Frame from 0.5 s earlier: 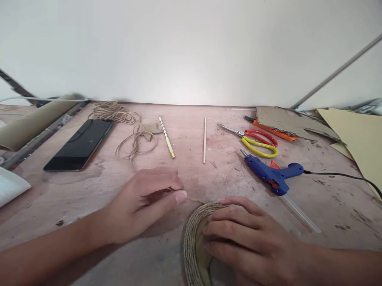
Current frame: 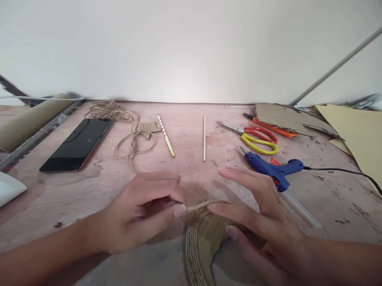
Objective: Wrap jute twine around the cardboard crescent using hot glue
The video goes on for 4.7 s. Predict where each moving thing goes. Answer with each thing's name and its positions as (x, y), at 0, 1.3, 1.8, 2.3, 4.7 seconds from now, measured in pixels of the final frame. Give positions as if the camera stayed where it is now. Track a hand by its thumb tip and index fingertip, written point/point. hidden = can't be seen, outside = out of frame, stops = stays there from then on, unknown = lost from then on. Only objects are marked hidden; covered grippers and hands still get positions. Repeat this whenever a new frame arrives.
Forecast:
black smartphone: (77, 145) (93, 131) (86, 126) (140, 160) hidden
left hand: (181, 202)/(179, 218) (126, 136)/(99, 135) (115, 128)/(85, 118) (150, 175)/(139, 144) (136, 151)/(136, 143)
right hand: (239, 220)/(212, 212) (217, 278)/(200, 243) (232, 264)/(211, 254) (214, 272)/(200, 243) (234, 241)/(213, 246)

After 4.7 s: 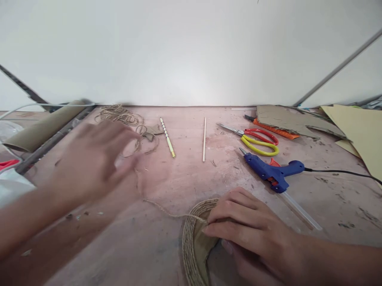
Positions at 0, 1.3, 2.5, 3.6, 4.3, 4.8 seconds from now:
twine-covered cardboard crescent: (196, 230) (203, 209) (208, 209) (209, 212) stops
blue hot glue gun: (272, 172) (274, 196) (270, 234) (265, 252) stops
left hand: (139, 152)/(139, 144) (179, 233)/(160, 252) (188, 213)/(185, 221) (192, 228)/(192, 217) (193, 228)/(195, 216) (193, 229)/(198, 213)
right hand: (228, 238)/(207, 241) (259, 200)/(250, 186) (262, 236)/(255, 230) (253, 232)/(254, 238) (250, 231)/(251, 240) (248, 231)/(253, 240)

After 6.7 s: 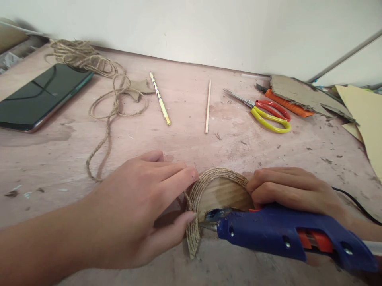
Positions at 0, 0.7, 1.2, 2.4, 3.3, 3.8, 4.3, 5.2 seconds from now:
twine-covered cardboard crescent: (209, 191) (209, 191) (208, 191) (208, 190) (208, 189) (207, 188) (207, 186) (220, 199)
blue hot glue gun: (286, 232) (284, 229) (283, 224) (281, 214) (279, 207) (278, 204) (275, 197) (249, 144)
left hand: (190, 208)/(198, 190) (190, 206)/(196, 191) (189, 208)/(197, 193) (190, 207)/(199, 192) (190, 207)/(197, 192) (189, 207)/(189, 199) (190, 206)/(185, 203) (182, 227)/(191, 254)
right hand: (265, 211)/(259, 211) (299, 245)/(260, 213) (278, 237)/(258, 213) (256, 215)/(264, 208) (256, 208)/(265, 205) (253, 206)/(266, 204) (252, 200)/(265, 202) (247, 201)/(240, 177)

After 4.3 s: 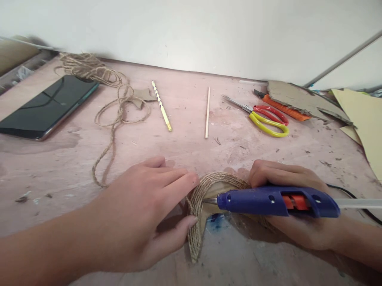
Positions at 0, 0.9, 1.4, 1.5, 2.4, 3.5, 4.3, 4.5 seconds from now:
twine-covered cardboard crescent: (208, 190) (221, 203) (213, 201) (212, 201) (213, 202) (212, 204) (212, 200) (212, 199)
jute twine: (121, 111) (120, 106) (110, 104) (109, 106) (107, 117) (105, 120) (107, 116) (110, 114)
blue hot glue gun: (275, 201) (248, 149) stops
wooden chopstick: (208, 112) (208, 112) (208, 112) (208, 112) hidden hidden hidden (334, 127)
left hand: (192, 211)/(187, 207) (184, 231)/(193, 258) (192, 245)/(188, 271) (188, 252)/(174, 285) outside outside outside outside
right hand: (253, 204)/(265, 205) (248, 205)/(240, 181) (209, 116)/(205, 102) (200, 112)/(196, 92) unknown

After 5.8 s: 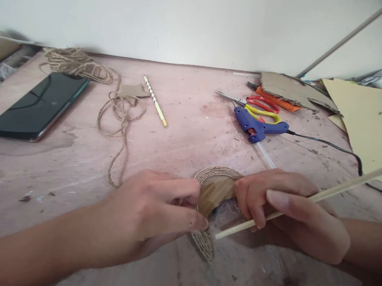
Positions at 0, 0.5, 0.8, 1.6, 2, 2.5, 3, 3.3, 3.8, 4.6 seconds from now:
wooden chopstick: (298, 206) (291, 206) (291, 206) (290, 211) (290, 212) (292, 210) (292, 209) (291, 208) (288, 208) (263, 162)
left hand: (201, 219)/(204, 233) (199, 216)/(211, 231) (198, 218)/(212, 233) (202, 219)/(191, 231) (202, 212)/(198, 229) (195, 211)/(191, 228) (193, 210)/(189, 229) (193, 212)/(188, 228) (193, 211)/(193, 228) (198, 208)/(189, 209)
right hand: (264, 199)/(265, 239) (257, 204)/(263, 241) (256, 207)/(261, 243) (256, 206)/(261, 243) (256, 205)/(259, 244) (257, 208)/(261, 243) (257, 206)/(262, 243) (255, 205)/(260, 241) (250, 205)/(253, 243) (250, 162)/(237, 151)

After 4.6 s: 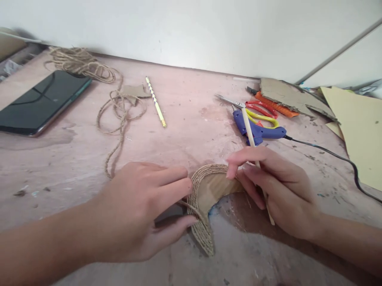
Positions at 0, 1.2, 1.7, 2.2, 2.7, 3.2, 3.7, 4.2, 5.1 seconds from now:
twine-covered cardboard crescent: (207, 191) (209, 203) (209, 201) stops
wooden chopstick: (258, 165) (291, 218) (290, 215) (289, 216) (288, 215) (287, 216) (285, 216) (282, 216) (282, 214)
left hand: (193, 209)/(183, 210) (195, 211)/(180, 227) (199, 209)/(185, 225) (199, 207)/(183, 224) (199, 209)/(175, 229) (199, 207)/(181, 228) (196, 205)/(181, 220) stops
right hand: (246, 165)/(233, 154) (256, 219)/(272, 259) (256, 216)/(268, 253) (252, 213)/(264, 258) (252, 214)/(262, 258) (249, 213)/(257, 254) (249, 210)/(256, 254) (252, 207)/(255, 252) (244, 209)/(249, 245)

